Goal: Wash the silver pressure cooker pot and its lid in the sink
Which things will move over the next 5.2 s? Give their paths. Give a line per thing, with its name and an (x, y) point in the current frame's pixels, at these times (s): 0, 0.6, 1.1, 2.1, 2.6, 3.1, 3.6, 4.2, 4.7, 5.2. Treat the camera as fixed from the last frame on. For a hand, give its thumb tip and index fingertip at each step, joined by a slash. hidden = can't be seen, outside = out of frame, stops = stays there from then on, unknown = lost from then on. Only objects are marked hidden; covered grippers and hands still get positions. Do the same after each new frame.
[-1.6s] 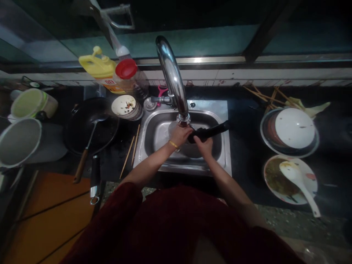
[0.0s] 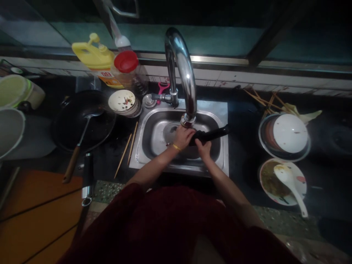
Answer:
silver pressure cooker lid with black handle: (187, 143) (184, 137) (178, 141) (175, 132) (187, 126) (188, 115) (190, 115) (209, 121) (188, 133) (191, 140)
left hand: (188, 131)/(188, 132) (163, 120)/(165, 124) (178, 128)/(175, 132) (155, 112)/(164, 112) (183, 98)/(189, 96) unknown
right hand: (196, 140)/(197, 138) (209, 141)/(206, 139) (186, 150)/(189, 137) (186, 141)/(193, 145) (205, 125)/(207, 124) (213, 115)/(211, 114) (209, 105)/(209, 105) (233, 123)/(227, 119) (208, 145)/(204, 140) (203, 146)/(210, 143)

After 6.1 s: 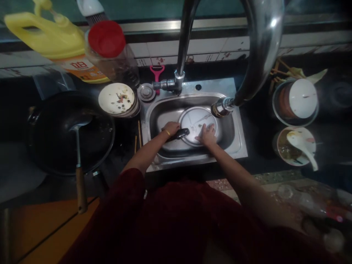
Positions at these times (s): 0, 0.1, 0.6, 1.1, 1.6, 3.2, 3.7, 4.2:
dark steel wool scrubber: hidden hidden hidden hidden hidden (188, 121) (192, 116) (192, 137)
left hand: (182, 129)/(182, 130) (185, 127)/(185, 128) (191, 127)/(189, 128) (183, 129)/(184, 129) (184, 129)/(185, 129) (183, 119)/(186, 114) (187, 138)/(180, 127) (186, 137)/(180, 127)
right hand: (195, 138)/(205, 124) (195, 138)/(205, 124) (194, 138)/(205, 124) (194, 137)/(204, 124) (194, 137)/(205, 124) (186, 120)/(185, 125) (192, 115)/(191, 113) (192, 132)/(193, 131)

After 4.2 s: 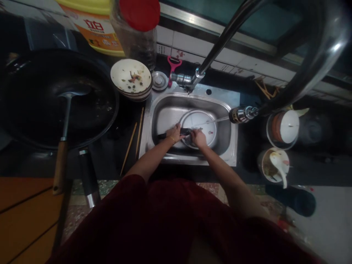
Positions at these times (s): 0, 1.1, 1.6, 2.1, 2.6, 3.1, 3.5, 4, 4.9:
silver pressure cooker lid with black handle: (198, 129) (199, 129) (198, 129) (198, 128) (197, 129) (198, 127) (198, 128) (198, 127) (205, 129)
dark steel wool scrubber: (190, 137) (188, 138) (188, 137) (191, 135) (188, 136) (187, 131) (189, 138) (190, 134) (198, 137)
left hand: (184, 136)/(180, 125) (184, 134)/(180, 123) (183, 135)/(180, 123) (184, 135)/(180, 123) (183, 135)/(180, 123) (184, 136)/(180, 123) (184, 135)/(180, 123) (185, 135)/(180, 122) (191, 137)/(189, 124)
right hand: (192, 132)/(191, 131) (191, 135)/(189, 135) (190, 135)/(190, 131) (193, 132)/(192, 129) (192, 132)/(190, 130) (191, 131)/(189, 128) (192, 134)/(189, 132) (193, 134)/(190, 132) (200, 135)/(196, 131)

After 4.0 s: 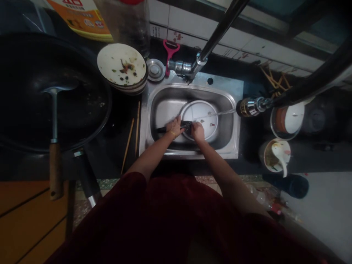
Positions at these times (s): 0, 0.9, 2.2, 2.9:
silver pressure cooker lid with black handle: (199, 121) (206, 122) stops
dark steel wool scrubber: (190, 128) (198, 131) (192, 135) (192, 134)
left hand: (184, 129)/(180, 116) (191, 132)/(189, 118) (193, 134)/(189, 116) (196, 133)/(191, 116)
right hand: (193, 128)/(189, 126) (201, 129)/(196, 125) (199, 135)/(195, 131) (194, 136)/(190, 132)

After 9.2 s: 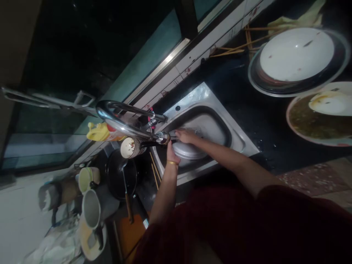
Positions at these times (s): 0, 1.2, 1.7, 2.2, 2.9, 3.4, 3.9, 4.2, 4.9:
silver pressure cooker lid with black handle: (189, 144) (192, 145) (194, 141) (187, 127) (180, 133) (191, 143) (189, 144) (185, 139) (189, 139)
dark steel wool scrubber: hidden hidden (197, 122) (207, 137) (199, 131) (204, 128) (209, 125) (199, 127) (201, 131)
left hand: (170, 139)/(178, 138) (180, 146)/(180, 143) (180, 142)/(180, 141) (175, 133)/(178, 131) (165, 145)/(170, 139) (176, 146)/(178, 143) (184, 146)/(184, 142) (183, 147)/(182, 147) (179, 157)/(172, 150)
right hand: (176, 136)/(174, 134) (176, 121)/(176, 119) (191, 114)/(188, 117) (208, 138)/(209, 131) (199, 138)/(196, 129) (168, 127)/(168, 129) (206, 120)/(203, 124) (196, 117)/(193, 125) unknown

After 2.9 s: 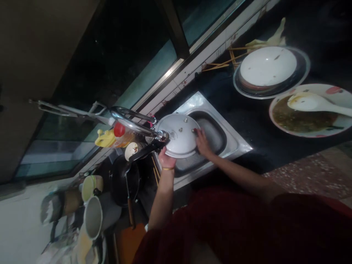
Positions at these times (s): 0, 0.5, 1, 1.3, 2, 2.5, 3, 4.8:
silver pressure cooker lid with black handle: (178, 135) (189, 144) (187, 144) (184, 141) (187, 141) (190, 141) stops
dark steel wool scrubber: (196, 133) (201, 130) (205, 128) (196, 129) (198, 133) (200, 136) (188, 132) (196, 137)
left hand: (165, 146)/(170, 140) (175, 147)/(177, 144) (183, 146)/(182, 143) (182, 148)/(181, 149) (178, 158)/(172, 152) (183, 147)/(183, 146) (184, 147)/(185, 147) (176, 145)/(180, 145)
right hand: (196, 138)/(193, 131) (168, 130)/(168, 132) (202, 124)/(200, 127) (193, 120)/(191, 128) unknown

